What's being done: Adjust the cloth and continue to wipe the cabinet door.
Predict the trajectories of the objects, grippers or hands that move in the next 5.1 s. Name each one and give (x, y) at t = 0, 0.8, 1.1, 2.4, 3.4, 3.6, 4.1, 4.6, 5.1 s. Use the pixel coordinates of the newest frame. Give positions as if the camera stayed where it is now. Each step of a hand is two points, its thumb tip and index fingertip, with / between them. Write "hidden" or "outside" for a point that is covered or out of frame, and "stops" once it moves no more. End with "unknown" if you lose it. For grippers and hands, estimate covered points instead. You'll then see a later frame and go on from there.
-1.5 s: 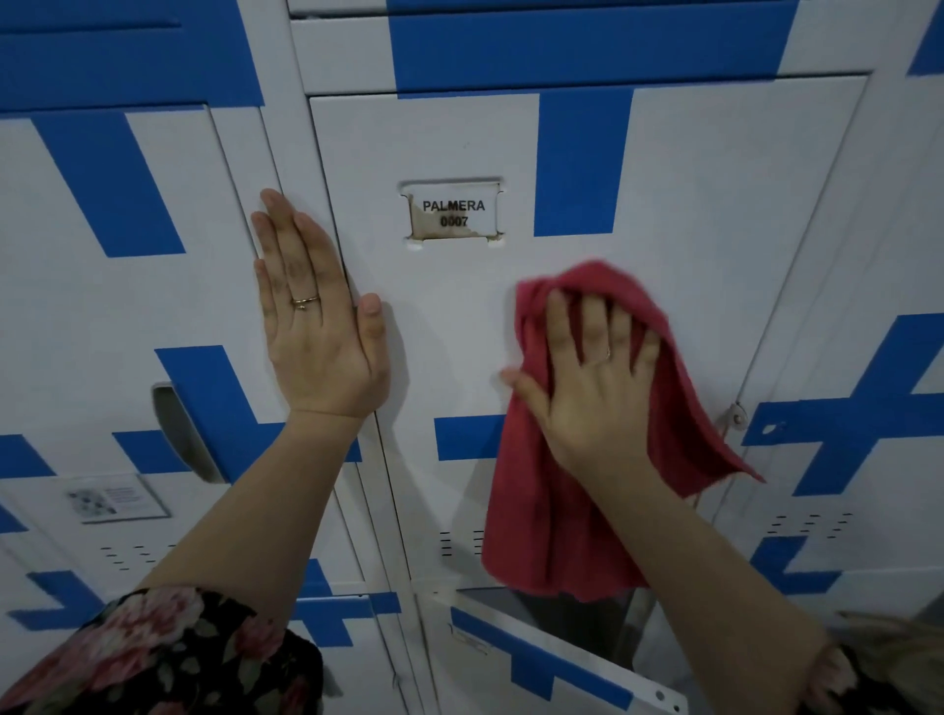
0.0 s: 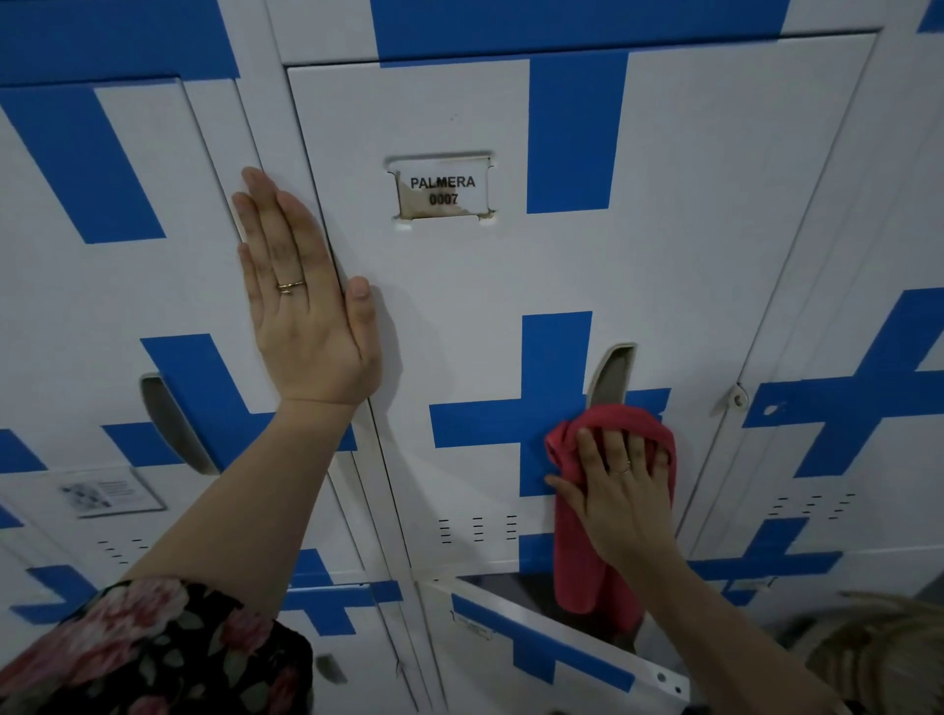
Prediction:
red cleaning cloth: (605, 509) (636, 457) (624, 482) (528, 537) (655, 544) (576, 496) (609, 470) (574, 534) (573, 535)
right hand: (558, 453)/(582, 416) (581, 377)/(666, 320) (578, 403)/(647, 361) (522, 566)/(477, 509) (604, 554)/(564, 494) (553, 435)/(591, 383) (570, 413)/(612, 366) (573, 448)/(583, 437) (572, 467)/(592, 442)

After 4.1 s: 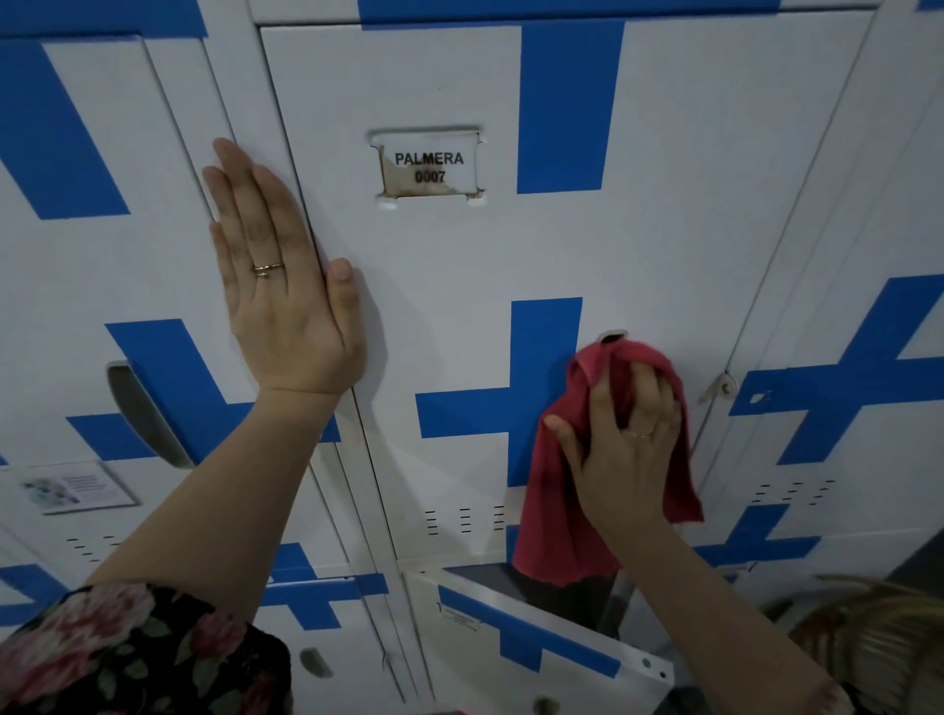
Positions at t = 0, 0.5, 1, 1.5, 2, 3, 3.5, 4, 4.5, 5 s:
red cleaning cloth: (597, 460) (562, 524) (561, 525) (576, 526) (563, 528) (577, 522) (596, 515) (593, 500) (588, 485) (587, 516)
right hand: (559, 403)/(601, 356) (562, 438)/(572, 427) (560, 457)/(580, 432) (580, 440)/(596, 420) (571, 445)/(589, 440) (603, 432)/(618, 432) (607, 432)/(604, 420) (618, 412)/(617, 384) (610, 369)/(629, 354) (604, 423)/(612, 417)

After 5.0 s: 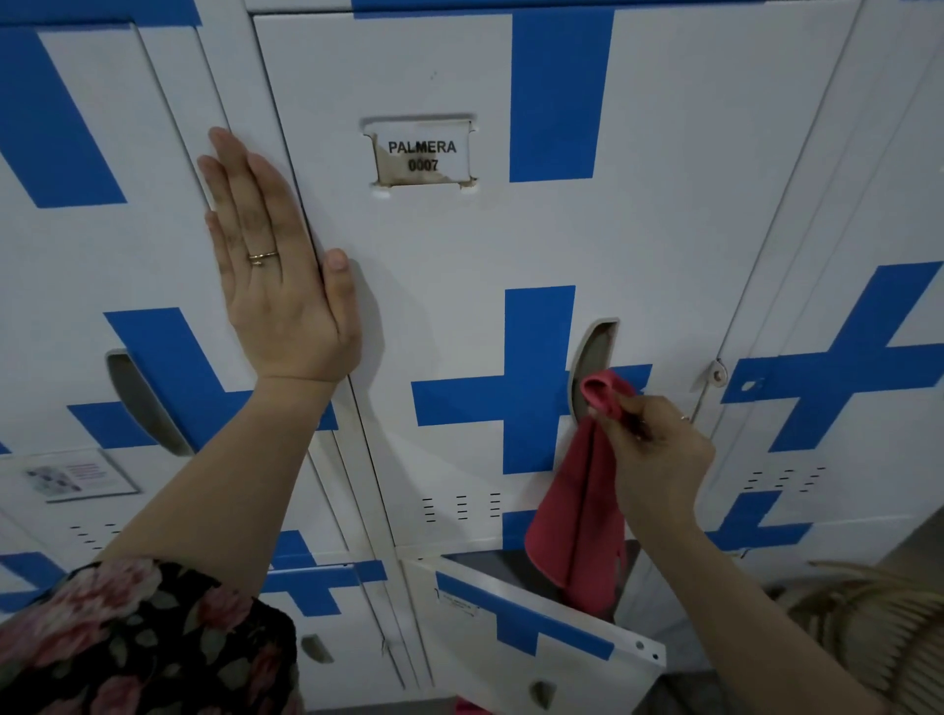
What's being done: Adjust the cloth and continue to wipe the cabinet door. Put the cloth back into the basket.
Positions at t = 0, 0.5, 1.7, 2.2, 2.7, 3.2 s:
red cleaning cloth: (581, 501) (576, 510) (567, 514) (689, 498) (932, 659) outside
left hand: (322, 230)/(241, 154) (321, 232)/(240, 156) (321, 234)/(243, 159) (340, 228)/(246, 175) (879, 530)/(910, 527) outside
right hand: (598, 410)/(606, 404) (584, 432)/(593, 407) (578, 433)/(584, 428) (716, 383)/(704, 379) outside/(915, 485) outside

